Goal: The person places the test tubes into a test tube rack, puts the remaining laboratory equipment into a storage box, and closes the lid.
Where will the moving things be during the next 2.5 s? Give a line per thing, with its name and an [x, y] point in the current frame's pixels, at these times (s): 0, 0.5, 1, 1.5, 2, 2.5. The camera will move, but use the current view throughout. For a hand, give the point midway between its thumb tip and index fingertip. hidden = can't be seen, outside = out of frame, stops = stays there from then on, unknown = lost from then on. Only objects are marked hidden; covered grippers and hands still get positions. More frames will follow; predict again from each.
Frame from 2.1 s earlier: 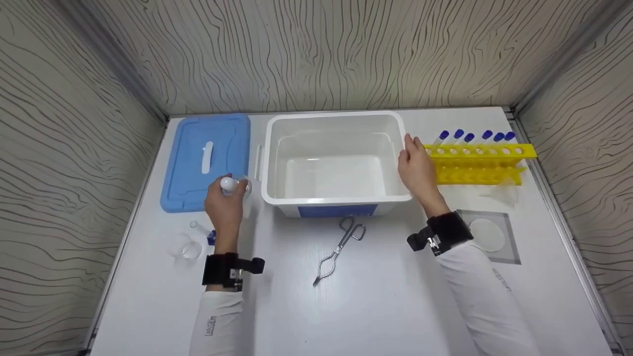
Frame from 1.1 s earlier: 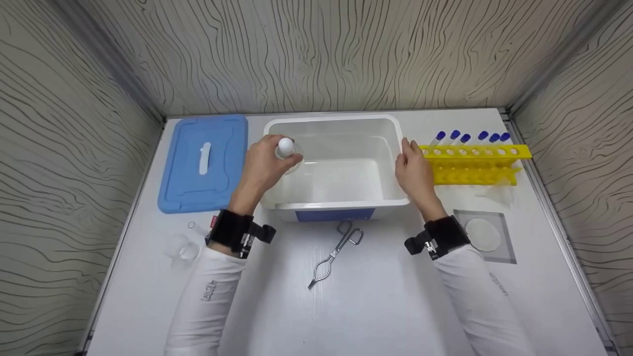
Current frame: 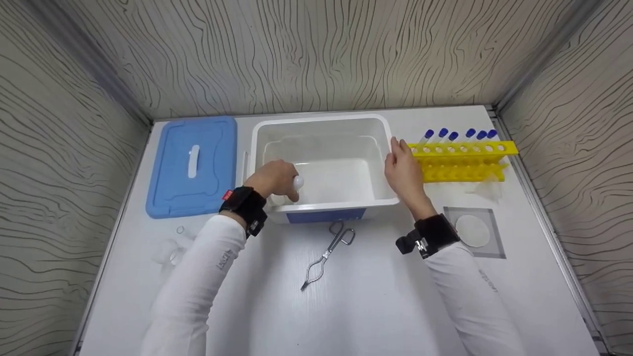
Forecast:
left hand: [302, 203] [299, 207] [296, 210] [287, 210] [308, 174] [257, 154]

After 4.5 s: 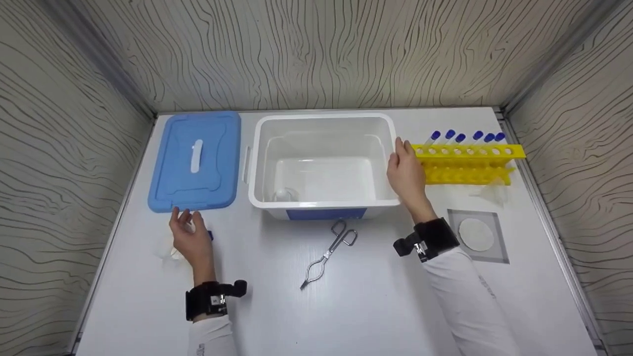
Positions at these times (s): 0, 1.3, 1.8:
graduated cylinder with blue base: [201, 230] [197, 193] [215, 164]
left hand: [194, 219] [196, 182] [225, 150]

